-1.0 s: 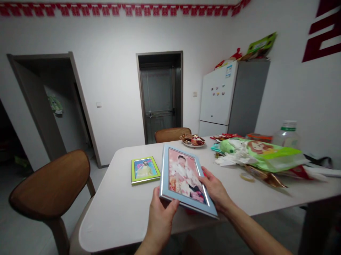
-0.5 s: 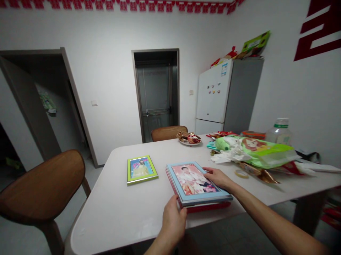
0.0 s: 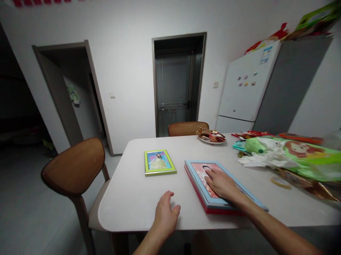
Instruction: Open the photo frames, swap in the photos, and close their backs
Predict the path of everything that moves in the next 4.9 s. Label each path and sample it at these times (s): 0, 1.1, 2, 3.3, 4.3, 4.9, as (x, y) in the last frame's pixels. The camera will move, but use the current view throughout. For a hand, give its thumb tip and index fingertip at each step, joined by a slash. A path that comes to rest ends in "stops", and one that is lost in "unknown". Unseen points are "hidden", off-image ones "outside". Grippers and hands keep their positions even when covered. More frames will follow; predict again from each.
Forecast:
lime green photo frame: (159, 161) (157, 186) (143, 184) (155, 199) (159, 204) (162, 204)
brown backing board with stand: hidden hidden (147, 195) (153, 198) (157, 204) (161, 204)
photo of woman in pale gown: (158, 161) (156, 184) hidden hidden hidden hidden
left hand: (176, 206)/(173, 193) (165, 222)/(161, 199) (144, 212)/(121, 191) (149, 239)/(147, 229) (155, 245)/(151, 232) (154, 247)/(151, 231)

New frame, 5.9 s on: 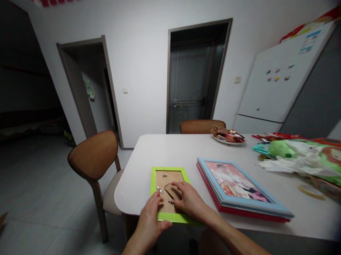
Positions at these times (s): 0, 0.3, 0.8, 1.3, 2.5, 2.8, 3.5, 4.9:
brown backing board with stand: (172, 191) (167, 183) (134, 190) (132, 190) (132, 190) (132, 190) (132, 190) (137, 190)
photo of woman in pale gown: hidden hidden (173, 192) (173, 187) (151, 190) (152, 189) (171, 189) (174, 190)
left hand: (167, 225)/(165, 202) (160, 196)/(154, 182) (124, 192)/(122, 185) (158, 200)/(155, 184) (131, 204)/(132, 196) (151, 212)/(154, 192) (157, 190)/(153, 180) (131, 213)/(136, 193)
right hand: (175, 200)/(171, 184) (173, 190)/(168, 178) (190, 194)/(188, 180) (189, 186)/(189, 169) (190, 192)/(188, 182) (165, 187)/(165, 174) unknown

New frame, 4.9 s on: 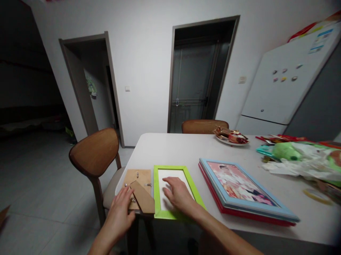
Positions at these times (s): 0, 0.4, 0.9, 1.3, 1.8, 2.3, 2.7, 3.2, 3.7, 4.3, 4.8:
brown backing board with stand: (138, 188) (137, 184) (177, 191) (176, 188) (175, 190) stops
left hand: (131, 211)/(136, 192) (127, 203)/(128, 191) (167, 211)/(170, 203) (172, 220)/(172, 208) (170, 220)/(169, 200) (168, 219)/(169, 201) (168, 219)/(169, 202) (168, 222)/(168, 200) (168, 224)/(168, 203) stops
right hand: (165, 190)/(162, 181) (144, 203)/(140, 191) (189, 206)/(181, 196) (187, 198)/(181, 191) (188, 189)/(186, 191) (178, 208)/(171, 205) (178, 211)/(171, 210) (168, 192)/(164, 193) (162, 190)/(159, 194) (169, 177)/(168, 178) (167, 171)/(169, 171)

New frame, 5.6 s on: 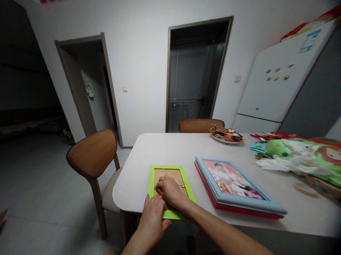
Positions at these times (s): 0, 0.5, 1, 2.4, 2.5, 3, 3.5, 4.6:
light blue photo frame: (233, 180) (233, 180) (233, 180) (173, 158) (172, 158) hidden hidden (171, 154)
red photo frame: (231, 190) (231, 190) (231, 190) (173, 167) stops
lime green photo frame: (170, 190) (165, 177) (212, 162) (173, 151) (172, 151) (175, 156) (175, 156) (172, 168)
brown backing board with stand: (170, 188) (163, 177) hidden hidden hidden hidden hidden hidden
photo of woman in pale gown: hidden hidden (203, 160) (171, 152) (171, 151) (171, 151) (172, 151) (173, 167)
left hand: (167, 221)/(169, 210) (160, 202)/(159, 200) (213, 184)/(191, 160) (160, 166)/(157, 159) (160, 162)/(157, 160) (176, 145)/(160, 126) (167, 139)/(171, 138) (169, 177)/(168, 174)
right hand: (158, 188)/(158, 193) (184, 177)/(179, 173) (211, 169)/(203, 165) (185, 154)/(186, 153) (185, 153)/(186, 152) (178, 146)/(185, 124) (185, 140)/(177, 146) (173, 176)/(172, 165)

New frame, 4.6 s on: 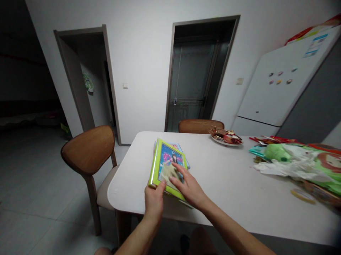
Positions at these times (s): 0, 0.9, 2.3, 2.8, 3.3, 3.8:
lime green photo frame: (170, 169) (178, 201) stops
left hand: (166, 178)/(165, 175) (205, 238)/(206, 225) (163, 242)/(165, 227) (163, 243)/(165, 227) (162, 239)/(165, 226) (162, 239)/(165, 225)
right hand: (171, 178)/(171, 165) (196, 198)/(191, 183) (172, 193)/(169, 191) (165, 185)/(164, 186) (169, 178)/(169, 177) (172, 192)/(166, 186)

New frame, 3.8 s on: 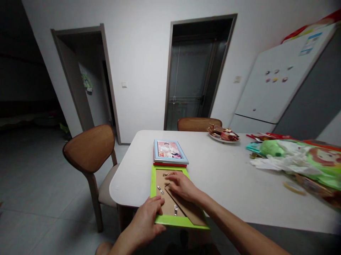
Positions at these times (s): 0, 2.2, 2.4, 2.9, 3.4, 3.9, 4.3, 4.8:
lime green photo frame: (175, 194) (175, 192) (175, 192) (181, 193) (183, 192) (185, 196) stops
brown backing board with stand: (174, 193) (137, 187) (132, 186) stops
photo of woman in pale gown: hidden (174, 191) (174, 191) (180, 189) (157, 184) (156, 190) (157, 190) (151, 175)
left hand: (162, 229)/(165, 215) (121, 187)/(118, 178) (141, 193)/(141, 181) (189, 219)/(181, 190) (150, 190)/(147, 172) (138, 203)/(139, 188) (154, 216)/(160, 196) (147, 187)/(150, 177)

